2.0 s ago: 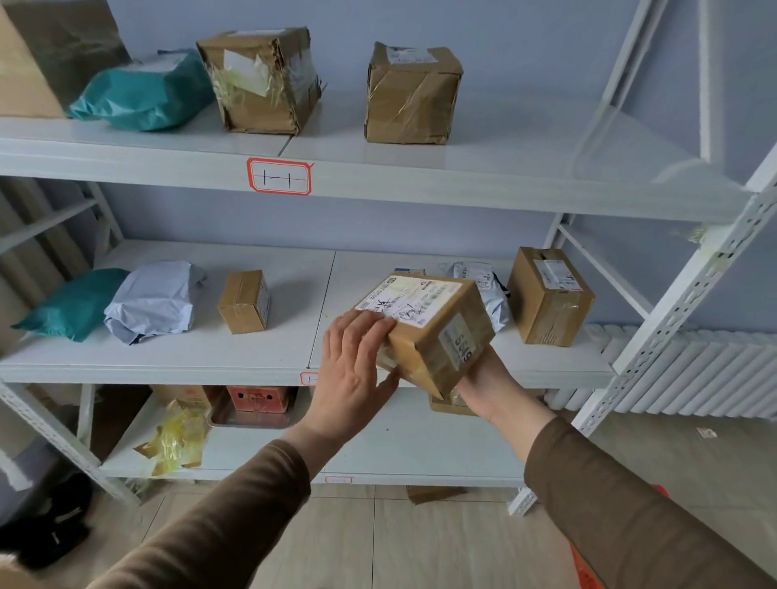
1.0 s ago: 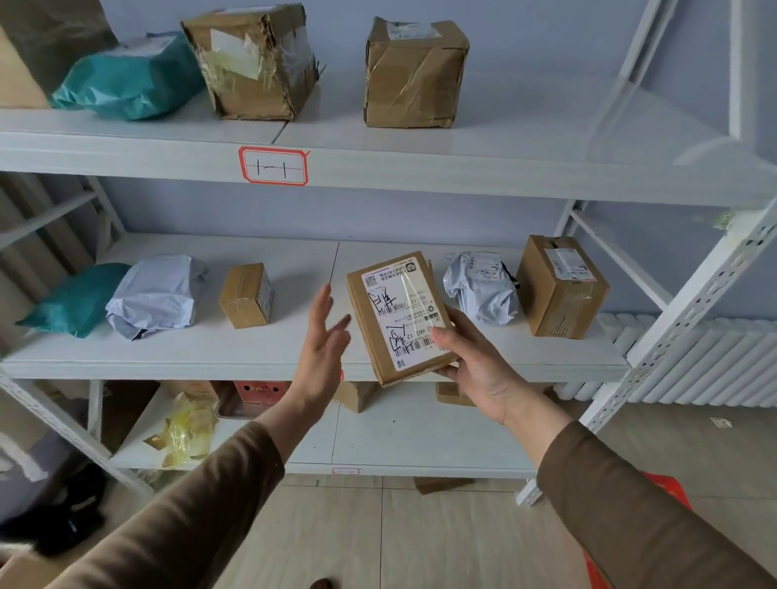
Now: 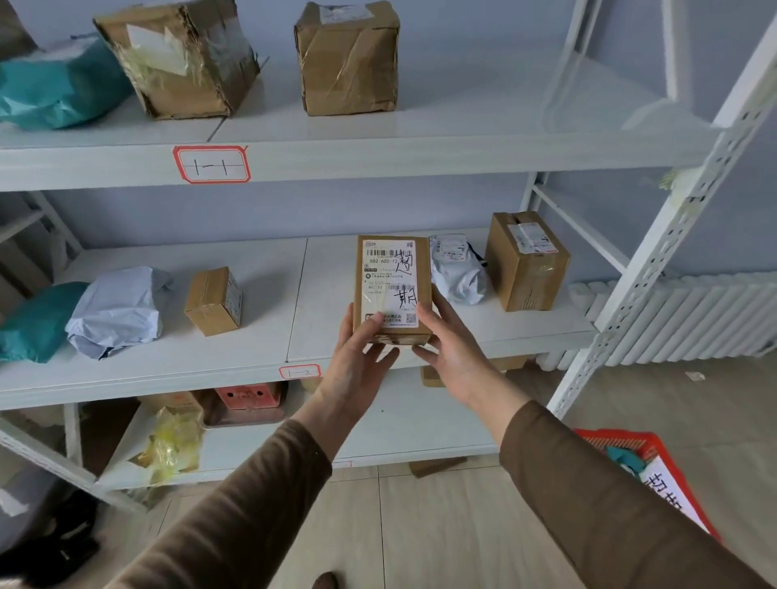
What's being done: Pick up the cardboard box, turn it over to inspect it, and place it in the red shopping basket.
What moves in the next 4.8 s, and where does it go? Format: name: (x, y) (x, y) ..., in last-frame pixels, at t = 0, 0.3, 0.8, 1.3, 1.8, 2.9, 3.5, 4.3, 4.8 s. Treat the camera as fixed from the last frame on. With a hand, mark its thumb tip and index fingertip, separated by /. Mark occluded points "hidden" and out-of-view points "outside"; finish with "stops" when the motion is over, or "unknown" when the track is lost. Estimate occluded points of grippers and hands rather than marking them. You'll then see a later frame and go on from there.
flat cardboard box with white label: (393, 289) (432, 293) (535, 328) (718, 420) (774, 478) (662, 544) (614, 551) (634, 549) (633, 556)
left hand: (386, 320)/(380, 302) (418, 321)/(412, 301) (527, 351)/(508, 328) (713, 443)/(693, 419) outside/(764, 476) (676, 561)/(667, 558) (620, 560)/(610, 562) (648, 544)/(632, 539) (686, 485)/(651, 478)
right hand: (412, 305)/(416, 285) (456, 315)/(463, 300) (563, 354)/(564, 344) (766, 461)/(767, 454) outside (690, 546)/(682, 548) (637, 560)/(634, 558) (662, 546)/(659, 547) (713, 474)/(697, 467)

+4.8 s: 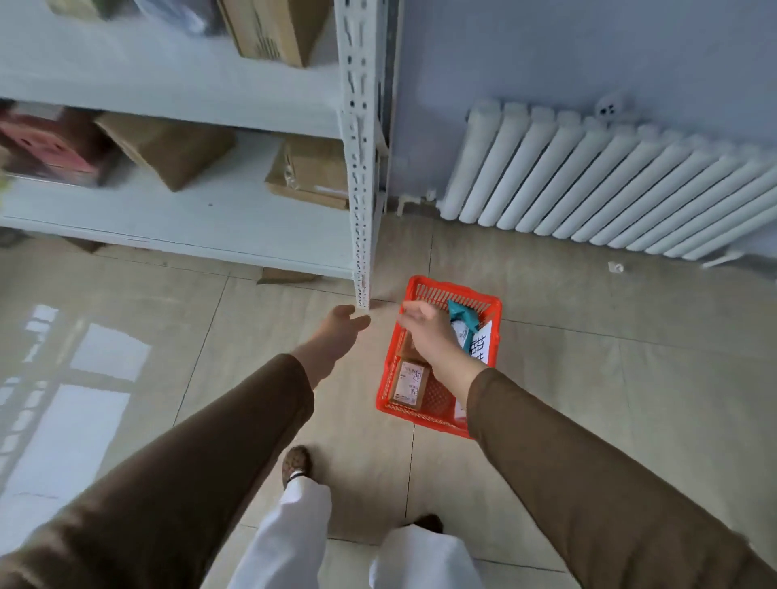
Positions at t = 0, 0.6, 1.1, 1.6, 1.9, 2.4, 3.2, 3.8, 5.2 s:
left hand: (368, 317)/(354, 307) outside outside outside outside outside outside outside outside
right hand: (395, 313)/(397, 306) outside outside outside outside outside outside outside outside

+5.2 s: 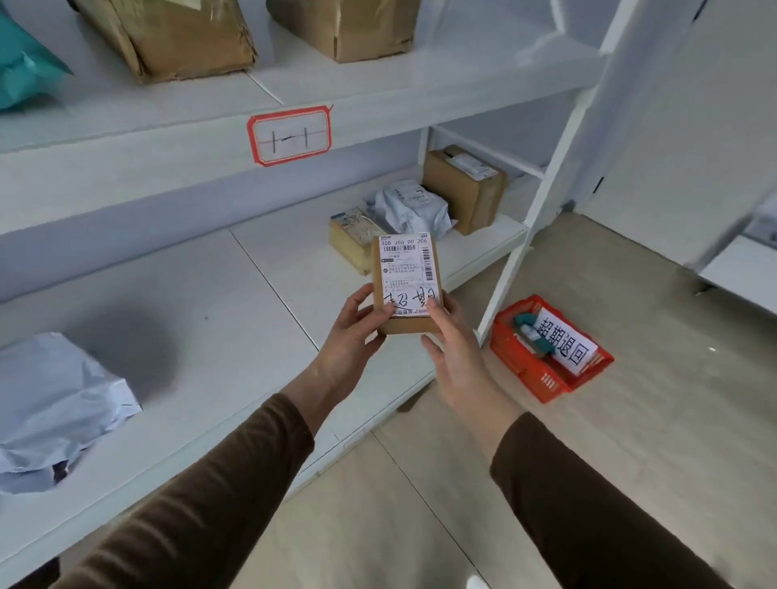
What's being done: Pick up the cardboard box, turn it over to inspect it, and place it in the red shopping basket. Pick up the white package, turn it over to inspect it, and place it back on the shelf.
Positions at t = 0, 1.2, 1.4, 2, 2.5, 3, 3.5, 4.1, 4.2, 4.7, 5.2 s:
small cardboard box: (407, 282) (667, 286) (681, 280) (648, 294) (599, 334) (567, 362) (562, 367) (575, 360) (575, 360) (575, 360) hidden
left hand: (392, 306)/(382, 287) (662, 291)/(644, 289) (680, 286)/(660, 284) (655, 301)/(637, 301) (607, 343)/(590, 343) (572, 370)/(560, 369) (563, 375)/(556, 374) (585, 328)/(582, 329) (596, 312)/(592, 312) (623, 276)/(619, 275) (572, 313)/(558, 313)
right hand: (426, 298)/(427, 288) (689, 295)/(684, 296) (705, 288)/(699, 289) (666, 296)/(660, 301) (613, 332)/(606, 335) (580, 365)/(574, 367) (571, 367)/(565, 369) (599, 305)/(595, 309) (608, 286)/(599, 288) (629, 250)/(617, 252) (581, 279)/(566, 277)

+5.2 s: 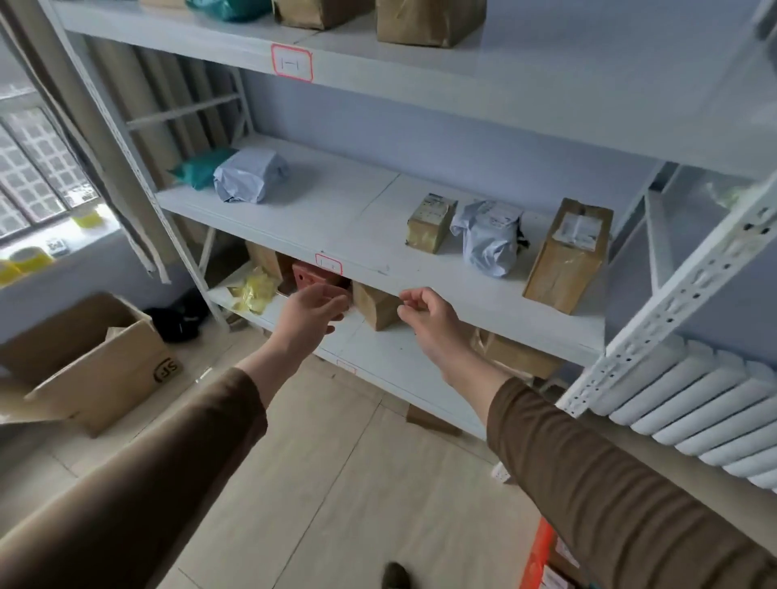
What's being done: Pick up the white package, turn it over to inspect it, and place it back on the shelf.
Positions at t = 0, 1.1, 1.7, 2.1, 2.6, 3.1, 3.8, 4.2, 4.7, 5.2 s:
white plastic mailer package: (249, 175) (249, 175) (246, 170) (211, 183) (137, 135) (166, 123) (171, 141) (210, 147) (239, 160) (219, 143)
left hand: (342, 298)/(345, 297) (185, 159)/(184, 160) (222, 161)/(226, 165) (190, 158)/(196, 175) (142, 132)/(153, 146) (134, 139)/(156, 113) (166, 152)/(171, 124) (199, 163)/(211, 164) (228, 174)/(240, 174) (193, 164)/(193, 158)
right hand: (401, 306)/(400, 298) (224, 162)/(238, 161) (244, 158)/(261, 168) (213, 167)/(223, 177) (117, 96)/(132, 109) (187, 126)/(200, 141) (190, 150)/(204, 159) (235, 162)/(243, 176) (265, 183)/(279, 190) (197, 164)/(213, 169)

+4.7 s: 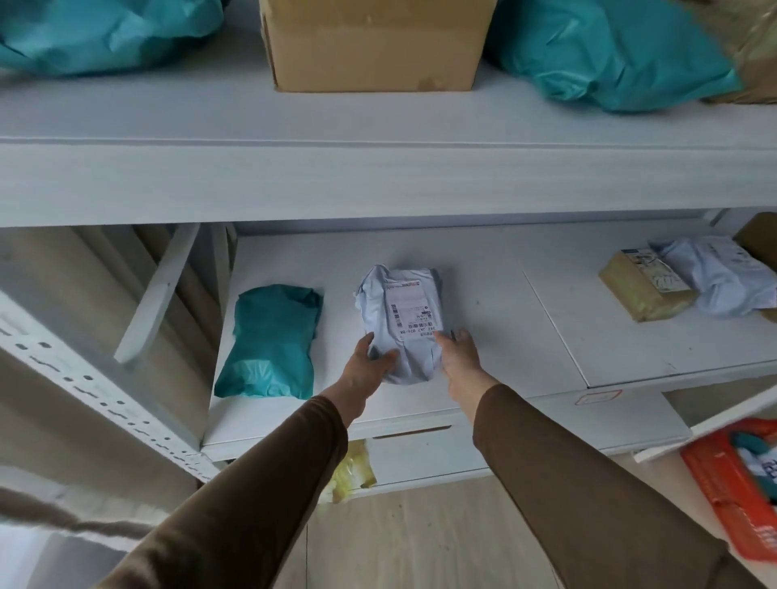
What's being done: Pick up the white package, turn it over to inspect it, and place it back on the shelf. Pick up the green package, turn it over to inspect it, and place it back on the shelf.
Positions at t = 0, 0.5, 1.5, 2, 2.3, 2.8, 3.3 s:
green plastic mailer package: (271, 342) (274, 341) (336, 380) (444, 370) (395, 393) (310, 373) (278, 338)
left hand: (399, 354)/(382, 337) (254, 355)/(221, 340) (311, 383)/(351, 384) (388, 409)/(399, 377) (384, 434)/(395, 412) (284, 413)/(289, 395) (259, 377)/(241, 343)
right hand: (434, 332)/(446, 330) (296, 358)/(309, 348) (357, 473)/(378, 414) (521, 370)/(464, 368) (521, 377)/(452, 387) (359, 404)/(359, 374) (327, 368)/(318, 356)

